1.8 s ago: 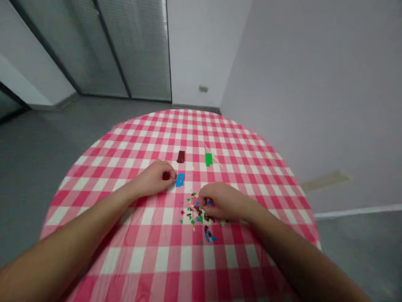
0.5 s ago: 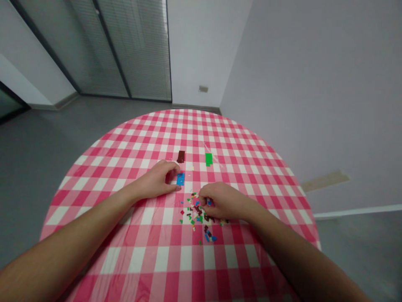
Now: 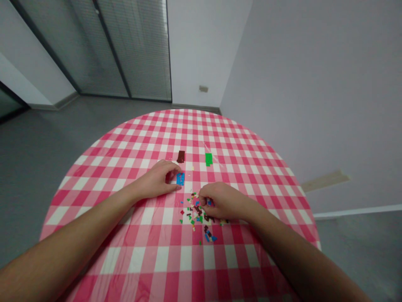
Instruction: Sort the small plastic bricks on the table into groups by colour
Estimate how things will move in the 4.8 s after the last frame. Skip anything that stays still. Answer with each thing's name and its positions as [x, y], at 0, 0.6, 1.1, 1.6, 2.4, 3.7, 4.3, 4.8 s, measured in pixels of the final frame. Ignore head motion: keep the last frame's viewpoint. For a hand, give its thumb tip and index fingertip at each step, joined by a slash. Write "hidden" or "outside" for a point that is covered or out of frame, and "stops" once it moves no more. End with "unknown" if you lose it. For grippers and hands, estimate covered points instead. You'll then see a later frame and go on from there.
small blue brick: hidden hidden hidden hidden [200, 188] [194, 189] [193, 187] [170, 176]
left hand: [179, 185]/[182, 175] [181, 184]/[183, 174] [181, 184]/[185, 172] [181, 184]/[185, 174] [189, 187]/[190, 186] [193, 190]/[192, 189] [192, 189]/[195, 185] [169, 175]/[173, 178]
right hand: [206, 207]/[207, 208] [205, 206]/[206, 208] [206, 205]/[205, 207] [205, 206]/[205, 207] [202, 192]/[204, 189] [197, 190]/[211, 187] [195, 189]/[205, 185] [212, 239]/[206, 241]

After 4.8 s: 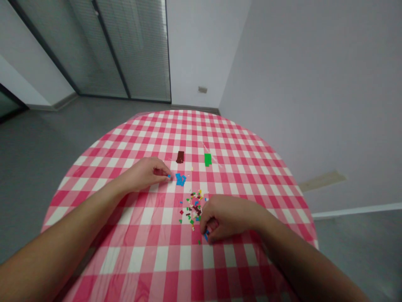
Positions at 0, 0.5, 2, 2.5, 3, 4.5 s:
small blue brick: [207, 233] [207, 232] [192, 181] [190, 184] [191, 185] [171, 173]
left hand: [168, 176]/[172, 178] [173, 179]/[174, 180] [187, 184]/[189, 183] [189, 184]/[189, 185] [189, 187]/[189, 187] [171, 172]/[171, 175]
right hand: [210, 238]/[205, 240] [206, 237]/[209, 240] [196, 184]/[200, 177] [193, 188]/[199, 182] [193, 186]/[202, 181] [205, 171]/[213, 169]

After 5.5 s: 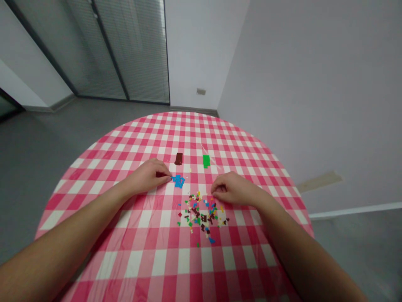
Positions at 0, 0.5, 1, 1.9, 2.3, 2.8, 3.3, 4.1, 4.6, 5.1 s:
small brown brick: hidden hidden hidden [182, 170] [168, 161] [169, 163] [172, 163] stops
left hand: [172, 177]/[173, 180] [172, 172]/[168, 179] [172, 172]/[169, 179] [180, 170]/[180, 171] [165, 160]/[165, 162] [167, 164]/[168, 164] [169, 165]/[172, 165] [169, 164]/[174, 164] [170, 166]/[174, 166] [171, 167]/[175, 169]
right hand: [220, 193]/[213, 198] [220, 206]/[214, 207] [216, 205]/[216, 207] [196, 180]/[205, 178] [199, 177]/[207, 176] [201, 175]/[209, 173] [203, 174]/[210, 173] [204, 174]/[209, 174] [224, 208]/[217, 213] [234, 219]/[228, 221]

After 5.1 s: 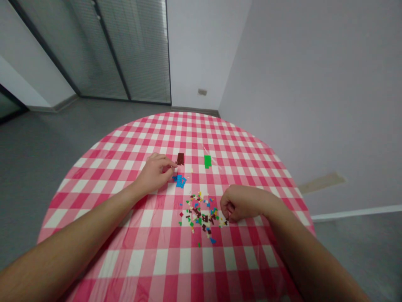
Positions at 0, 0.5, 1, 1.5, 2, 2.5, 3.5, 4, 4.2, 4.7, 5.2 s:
small brown brick: hidden [216, 208] [194, 189] [181, 171] [170, 162] [171, 161] [174, 161] stops
left hand: [172, 167]/[176, 169] [175, 168]/[178, 170] [193, 190]/[195, 189] [180, 170]/[181, 171] [168, 161]/[169, 162] [170, 164]/[171, 164] [171, 165]/[174, 164] [172, 166]/[176, 166] [174, 166]/[175, 167] [192, 198]/[196, 198] [192, 197]/[192, 198]
right hand: [235, 220]/[229, 222] [225, 208]/[220, 212] [196, 194]/[195, 194] [197, 186]/[195, 186] [199, 184]/[197, 185] stops

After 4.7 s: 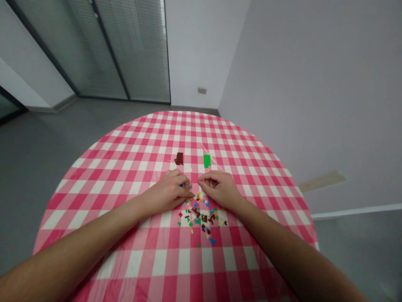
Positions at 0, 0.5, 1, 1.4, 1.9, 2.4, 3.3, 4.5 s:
small brown brick: [191, 196] [191, 196] [177, 170] [190, 185] [190, 186] [189, 187] [170, 161] [172, 162]
left hand: [191, 198]/[195, 198] [191, 196]/[192, 198] [176, 170]/[178, 171] [189, 184]/[189, 182] [192, 186]/[184, 184] [191, 188]/[188, 186] [169, 161]/[171, 161] [171, 163]/[172, 165]
right hand: [201, 182]/[198, 184] [201, 182]/[198, 184] [202, 182]/[198, 184] [194, 185]/[192, 184] [191, 188]/[187, 188] [190, 191]/[190, 190] [198, 181]/[195, 181] [199, 181]/[195, 181]

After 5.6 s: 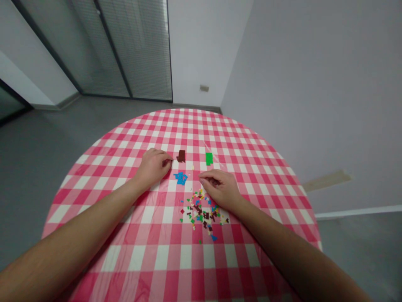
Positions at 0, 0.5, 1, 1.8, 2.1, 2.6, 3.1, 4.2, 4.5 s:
small brown brick: hidden hidden hidden hidden hidden hidden [202, 199] [194, 188] [183, 166]
left hand: [171, 161]/[173, 161] [170, 162]/[175, 159] [172, 163]/[176, 162] [172, 164]/[178, 153] [173, 164]/[179, 155] [187, 193]/[190, 197] [185, 193]/[191, 197] [195, 187]/[195, 190] [181, 167]/[184, 164]
right hand: [202, 179]/[198, 180] [202, 179]/[198, 179] [202, 179]/[198, 179] [202, 178]/[198, 179] [202, 178]/[198, 178] [202, 194]/[198, 198] [210, 199]/[201, 205] [196, 187]/[194, 190] [198, 182]/[196, 185]

